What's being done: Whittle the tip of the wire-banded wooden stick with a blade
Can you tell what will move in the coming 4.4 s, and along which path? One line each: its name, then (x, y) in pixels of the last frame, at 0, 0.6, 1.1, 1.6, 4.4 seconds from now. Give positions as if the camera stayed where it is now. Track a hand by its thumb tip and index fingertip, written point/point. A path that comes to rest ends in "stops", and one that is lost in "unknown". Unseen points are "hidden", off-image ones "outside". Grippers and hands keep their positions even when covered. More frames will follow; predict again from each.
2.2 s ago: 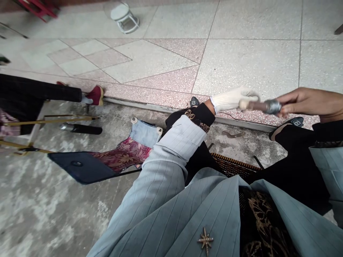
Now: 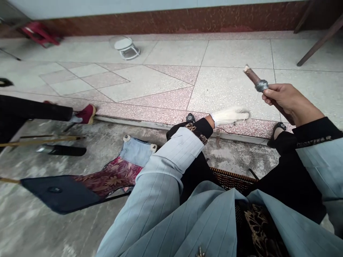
wire-banded wooden stick: (263, 87) (249, 131) (254, 106) (269, 100) (273, 95)
left hand: (252, 116)/(248, 122) (241, 120)/(238, 124) (249, 121)/(245, 126) (247, 116)/(244, 122) (259, 111)/(249, 121)
right hand: (262, 93)/(262, 95) (254, 133)/(250, 134) (249, 112)/(255, 114) (264, 111)/(267, 114) (272, 101)/(272, 107)

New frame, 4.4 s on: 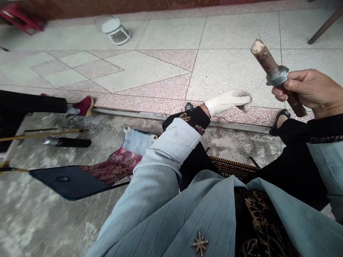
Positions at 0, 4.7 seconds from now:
wire-banded wooden stick: (279, 78) (272, 99)
left hand: (261, 97)/(249, 109) (256, 104)/(250, 111)
right hand: (276, 84)/(275, 92) (270, 108)/(272, 110)

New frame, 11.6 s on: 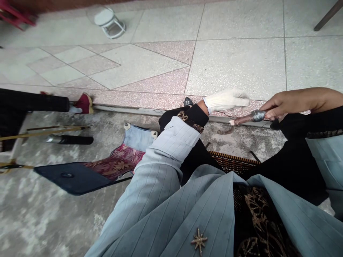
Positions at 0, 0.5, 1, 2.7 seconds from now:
wire-banded wooden stick: hidden (271, 70) (265, 107) (259, 109)

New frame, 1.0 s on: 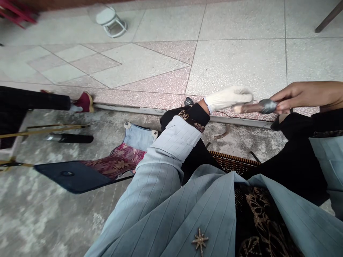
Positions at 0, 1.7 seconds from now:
left hand: (252, 100)/(249, 106) (252, 107)/(247, 111)
right hand: (272, 108)/(273, 113) (264, 112)/(268, 114)

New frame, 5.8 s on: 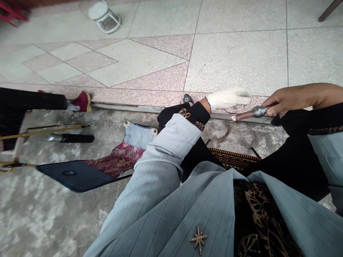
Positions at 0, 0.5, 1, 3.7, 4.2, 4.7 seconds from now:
wire-banded wooden stick: hidden (263, 80) (261, 99) (255, 112) (270, 69) (265, 73)
left hand: (252, 102)/(248, 106) (256, 106)/(251, 112) (254, 93)/(249, 101) (248, 104)/(246, 107) (255, 102)/(248, 108) (250, 99)/(246, 103)

